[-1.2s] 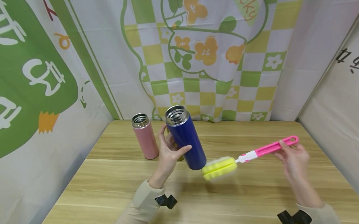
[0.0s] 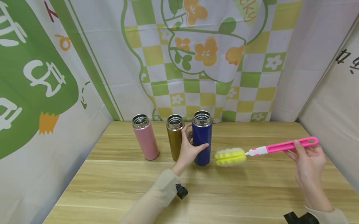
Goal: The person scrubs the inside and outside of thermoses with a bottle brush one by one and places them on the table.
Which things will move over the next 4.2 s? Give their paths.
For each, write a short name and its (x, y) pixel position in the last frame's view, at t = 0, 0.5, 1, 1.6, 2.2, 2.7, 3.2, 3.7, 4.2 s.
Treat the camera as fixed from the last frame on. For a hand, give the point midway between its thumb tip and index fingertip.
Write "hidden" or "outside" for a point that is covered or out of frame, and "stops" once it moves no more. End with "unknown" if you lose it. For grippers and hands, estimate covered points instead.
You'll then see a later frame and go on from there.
bottle brush with pink handle and yellow sponge: (261, 151) (262, 154) (255, 158) (247, 164) (242, 167) (239, 169) (237, 170) (237, 172) (236, 174)
left hand: (194, 133) (196, 133) (195, 134) (197, 135) (196, 137) (193, 141) (181, 154) (165, 161) (160, 165)
right hand: (289, 139) (288, 141) (279, 144) (268, 149) (263, 152) (259, 154) (257, 156) (256, 160) (253, 162)

